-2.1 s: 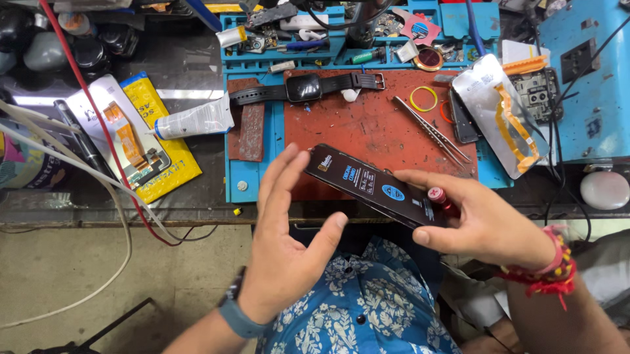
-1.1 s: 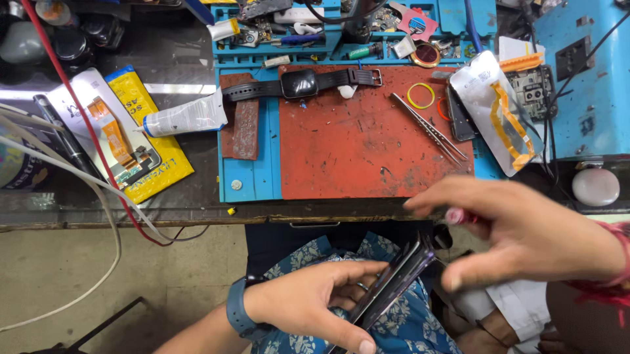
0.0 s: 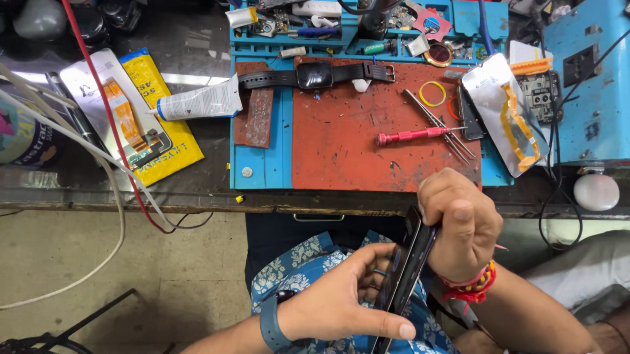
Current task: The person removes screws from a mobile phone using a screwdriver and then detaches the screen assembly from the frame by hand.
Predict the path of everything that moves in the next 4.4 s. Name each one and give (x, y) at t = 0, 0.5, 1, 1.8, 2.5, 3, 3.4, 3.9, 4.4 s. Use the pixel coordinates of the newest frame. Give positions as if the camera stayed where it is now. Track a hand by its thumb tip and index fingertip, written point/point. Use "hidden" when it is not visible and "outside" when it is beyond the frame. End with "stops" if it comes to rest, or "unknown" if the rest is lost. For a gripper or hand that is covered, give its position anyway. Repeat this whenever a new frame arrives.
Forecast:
smartphone with black Meetoo-labelled screen: (402, 283) (402, 295) (403, 285) (417, 285) (407, 308) (396, 283) (396, 278) (401, 276) (394, 282)
left hand: (403, 330)/(404, 256) (402, 336)/(406, 263) (413, 342)/(408, 257) outside/(411, 258) outside/(413, 262) (388, 333)/(379, 240) (387, 325)/(384, 240) (394, 325)/(400, 251) (365, 293)/(366, 258)
right hand: (463, 204)/(429, 220) (444, 215)/(436, 237) (413, 337)/(417, 271) (497, 322)/(469, 278) (479, 295)/(476, 267) (464, 270)/(451, 241) (460, 261)/(440, 230) (458, 262)/(444, 228) (452, 264)/(434, 234)

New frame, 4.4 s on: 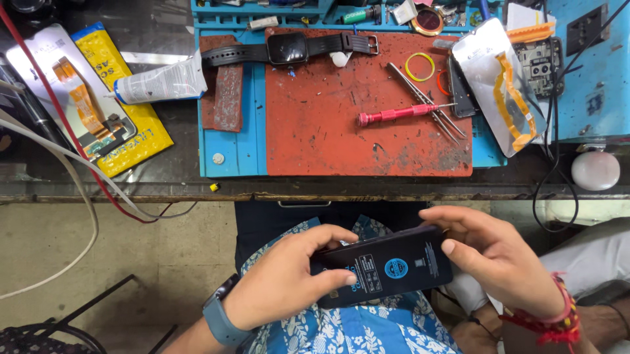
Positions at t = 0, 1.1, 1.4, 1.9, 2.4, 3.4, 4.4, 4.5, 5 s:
smartphone with black Meetoo-labelled screen: (382, 268) (381, 250) (382, 249) (374, 246) (373, 241) (364, 231) (369, 233) (369, 233) (361, 236)
left hand: (349, 281)/(352, 244) (395, 298)/(391, 204) (392, 297)/(394, 205) (390, 312)/(398, 203) (366, 286)/(385, 207) (347, 248)/(383, 202) (354, 267)/(384, 205) (354, 267)/(384, 206) (375, 254)/(386, 209)
right hand: (443, 248)/(425, 217) (392, 257)/(400, 216) (391, 260)/(402, 230) (389, 266)/(406, 241) (385, 257)/(397, 226) (384, 225)/(393, 180) (381, 226)/(387, 183) (381, 225)/(388, 184) (381, 231)/(380, 196)

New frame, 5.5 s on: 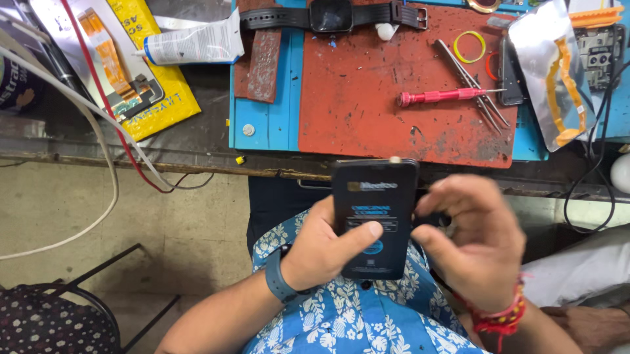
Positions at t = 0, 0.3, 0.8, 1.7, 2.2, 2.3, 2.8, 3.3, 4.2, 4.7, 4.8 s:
smartphone with black Meetoo-labelled screen: (374, 218) (363, 221) (363, 229) (362, 231) (371, 256) (371, 257) (381, 264) (382, 262) (381, 275) stops
left hand: (376, 228)/(388, 200) (372, 223)/(381, 209) (366, 226)/(381, 209) (373, 227)/(380, 210) (378, 228)/(395, 223) (380, 227)/(395, 222) (395, 235)/(409, 230) (396, 234)/(406, 235) (398, 253)/(408, 252) stops
right hand: (415, 232)/(446, 183) (396, 250)/(411, 229) (391, 264)/(405, 237) (411, 243)/(411, 227) (416, 262)/(451, 264) (413, 267)/(454, 268) (446, 315)/(448, 288) (430, 321)/(440, 306) (443, 329)/(459, 312) (422, 311)/(400, 292) (415, 310)/(400, 293)

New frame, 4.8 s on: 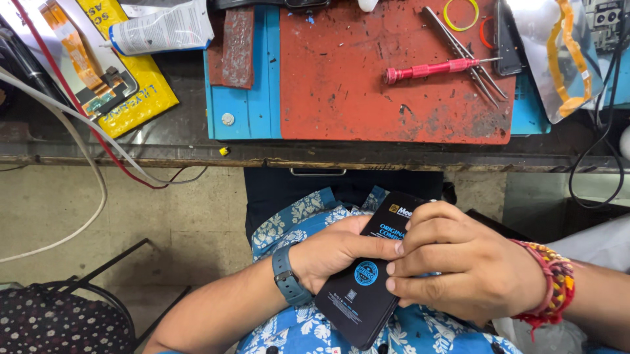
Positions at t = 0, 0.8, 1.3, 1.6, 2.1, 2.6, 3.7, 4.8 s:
smartphone with black Meetoo-labelled screen: (375, 265) (380, 220) (388, 238) (390, 243) (385, 244) (383, 251) (376, 224) (385, 235)
left hand: (397, 245)/(411, 241) (362, 208)/(389, 169) (332, 212)/(405, 182) (338, 224)/(412, 194) (333, 232)/(408, 188) (338, 235)/(414, 191) (364, 225)/(388, 164) (359, 190)/(405, 185)
right hand: (411, 303)/(395, 287) (410, 223)/(426, 173) (401, 199)/(394, 173) (407, 211)/(401, 180) (401, 221)/(386, 201) (410, 223)/(396, 208) (386, 266)/(403, 163) (422, 193)/(421, 158)

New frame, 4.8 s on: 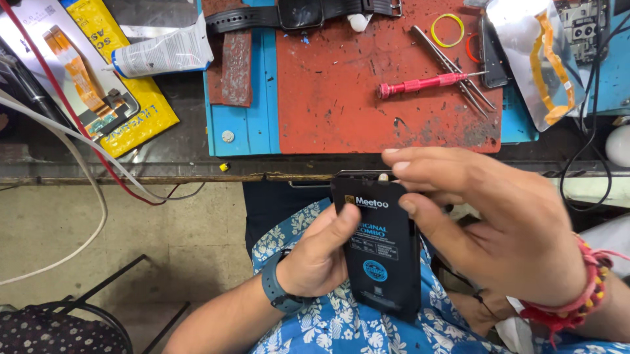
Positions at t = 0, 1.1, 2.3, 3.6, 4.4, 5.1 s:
smartphone with black Meetoo-labelled screen: (376, 246) (368, 172) (376, 203) (408, 243) (407, 248) (405, 250)
left hand: (350, 202)/(394, 194) (373, 193)/(337, 128) (390, 219)/(356, 136) (445, 272)/(428, 170) (435, 293)/(419, 182) (428, 304)/(423, 183)
right hand: (409, 204)/(407, 170) (387, 208)/(398, 171) (428, 241)/(411, 194) (463, 275)/(497, 254) (463, 276)/(504, 275) (465, 288)/(506, 276)

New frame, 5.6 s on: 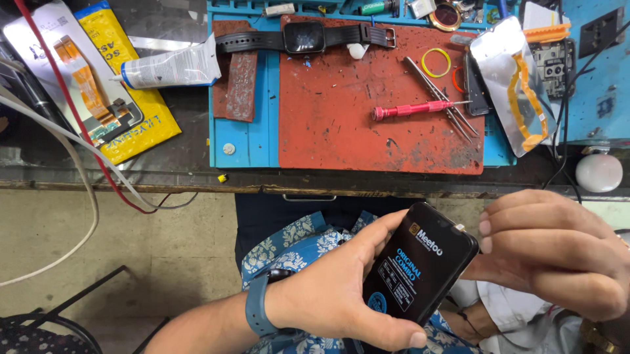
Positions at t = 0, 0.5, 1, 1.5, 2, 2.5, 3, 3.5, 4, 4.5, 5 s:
smartphone with black Meetoo-labelled screen: (411, 275) (406, 278) (398, 276) (399, 274) (405, 276) (398, 279) (396, 290) (396, 287) (363, 249) (385, 255) (407, 291)
left hand: (422, 343)/(424, 216) (426, 338)/(423, 223) (413, 315)/(416, 217) (420, 314)/(422, 217) (412, 318)/(425, 219) (401, 313)/(427, 232) (389, 336)/(425, 249) (387, 337)/(415, 240) (371, 294)/(375, 184) (297, 337)/(367, 196) (351, 336)/(397, 274)
right hand: (465, 272)/(529, 267) (469, 282)/(510, 262) (469, 278)/(451, 251) (478, 279)/(463, 250) (439, 263)/(474, 240) (425, 277)/(471, 250) (440, 271)/(473, 250) (420, 269)/(460, 225) (414, 221)/(415, 189) (435, 250)/(422, 196) (457, 283)/(476, 240)

